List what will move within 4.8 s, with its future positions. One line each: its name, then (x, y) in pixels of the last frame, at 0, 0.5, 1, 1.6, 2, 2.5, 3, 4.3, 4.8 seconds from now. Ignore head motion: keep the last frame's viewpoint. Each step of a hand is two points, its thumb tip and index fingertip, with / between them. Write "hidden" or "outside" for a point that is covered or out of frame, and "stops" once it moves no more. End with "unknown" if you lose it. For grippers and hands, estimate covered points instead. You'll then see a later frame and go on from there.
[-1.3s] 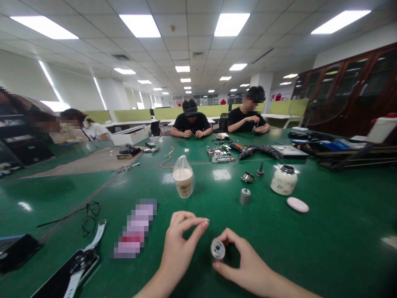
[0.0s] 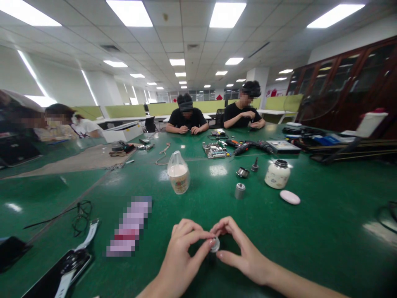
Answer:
left hand: (214, 240)/(217, 238) (218, 256)/(217, 236) (218, 255)/(217, 237) (217, 256)/(216, 239) (215, 254)/(216, 240) (215, 253)/(216, 240) (209, 246)/(211, 236) (203, 238)/(207, 233) (209, 242)/(213, 238)
right hand: (217, 249)/(218, 235) (225, 228)/(228, 238) (210, 241)/(209, 243) (223, 225)/(221, 221) (212, 239)/(208, 240) (211, 242)/(209, 244) (210, 261)/(207, 232) (211, 262)/(213, 244) (212, 261)/(213, 244)

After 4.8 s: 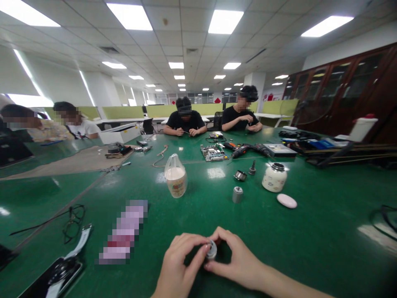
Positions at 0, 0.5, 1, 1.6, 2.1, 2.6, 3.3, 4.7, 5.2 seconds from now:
left hand: (206, 248)/(210, 244) (208, 255)/(214, 240) (213, 265)/(212, 247) (213, 265)/(212, 247) (215, 267)/(212, 249) (204, 259)/(209, 240) (196, 227)/(198, 224) (211, 265)/(209, 241) (211, 264)/(208, 250)
right hand: (208, 268)/(210, 250) (220, 265)/(209, 235) (212, 236)/(209, 237) (223, 227)/(222, 222) (208, 248)/(205, 245) (208, 266)/(208, 243) (209, 266)/(208, 248) (218, 250)/(210, 237) (218, 224)/(215, 223)

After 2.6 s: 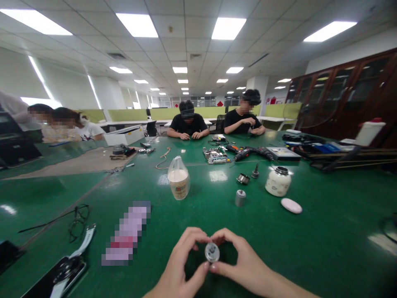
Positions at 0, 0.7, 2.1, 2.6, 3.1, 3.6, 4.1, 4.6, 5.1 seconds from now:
left hand: (208, 263)/(212, 244) (199, 230)/(201, 227) (214, 269)/(212, 245) (214, 268)/(210, 254) (214, 268)/(211, 253) (214, 267)/(212, 253) (213, 267)/(211, 253) (204, 255)/(206, 235) (201, 232)/(204, 227)
right hand: (211, 271)/(211, 246) (212, 271)/(211, 252) (221, 254)/(213, 241) (221, 227)/(218, 227) (226, 228)/(223, 223) (214, 249)/(210, 249) (212, 250)/(208, 251) (213, 270)/(209, 247) (211, 270)/(209, 252)

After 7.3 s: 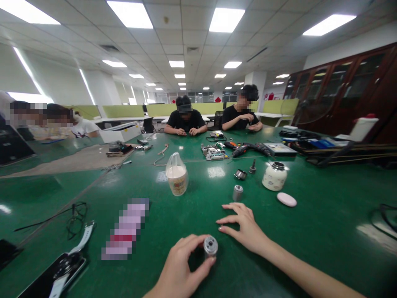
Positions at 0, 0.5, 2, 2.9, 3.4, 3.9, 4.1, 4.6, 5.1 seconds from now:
small silver cylindrical motor: (210, 248) (208, 247) (211, 248) (208, 239) stops
left hand: (211, 258)/(213, 242) (211, 259)/(214, 244) (208, 236)/(212, 231) (204, 234)/(208, 228) (206, 236)/(213, 230) (208, 248)/(206, 219) (209, 248)/(209, 225) stops
right hand: (220, 229)/(217, 221) (209, 249)/(204, 245) (213, 261)/(207, 244) (207, 251)/(204, 235) (209, 251)/(205, 236) (211, 235)/(206, 226) (207, 235)/(204, 232) (221, 217)/(218, 215) (213, 226)/(208, 223)

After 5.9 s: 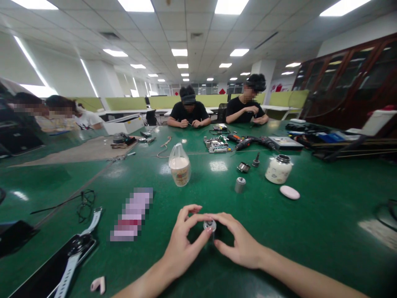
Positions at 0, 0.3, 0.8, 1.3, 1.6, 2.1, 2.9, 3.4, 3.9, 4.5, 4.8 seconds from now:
left hand: (208, 228)/(211, 218) (211, 224)/(217, 217) (199, 210)/(202, 206) (195, 210)/(199, 206) (207, 224)/(211, 220) (211, 225)/(216, 220) (213, 236)/(213, 219) (213, 236)/(214, 219) (213, 237)/(213, 220) (206, 230)/(210, 220) (212, 224)/(212, 223)
right hand: (218, 241)/(207, 216) (216, 242)/(207, 225) (212, 240)/(204, 221) (211, 241)/(204, 221) (212, 240)/(204, 223) (212, 240)/(205, 227) (217, 209)/(214, 208) (218, 211)/(215, 210) (212, 222)/(207, 223) (220, 242)/(212, 222) (211, 240)/(210, 225)

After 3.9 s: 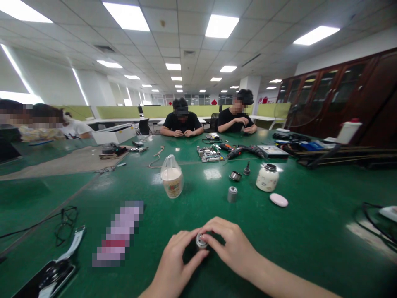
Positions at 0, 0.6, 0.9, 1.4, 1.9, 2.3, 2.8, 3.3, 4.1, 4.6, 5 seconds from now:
left hand: (205, 252)/(206, 233) (198, 245)/(202, 234) (204, 238)/(204, 236) (184, 224)/(182, 223) (202, 236)/(205, 233) (203, 241)/(208, 233) (205, 252)/(206, 232) (206, 252)/(206, 231) (205, 253)/(206, 233) (203, 245)/(200, 227) (201, 234)/(203, 234)
right hand: (203, 237)/(199, 238) (213, 257)/(204, 235) (203, 256)/(202, 239) (202, 256)/(201, 241) (203, 255)/(201, 241) (210, 256)/(202, 234) (203, 234)/(199, 234) (213, 223)/(212, 221) (203, 237)/(199, 240) (206, 254)/(202, 238) (206, 254)/(202, 237)

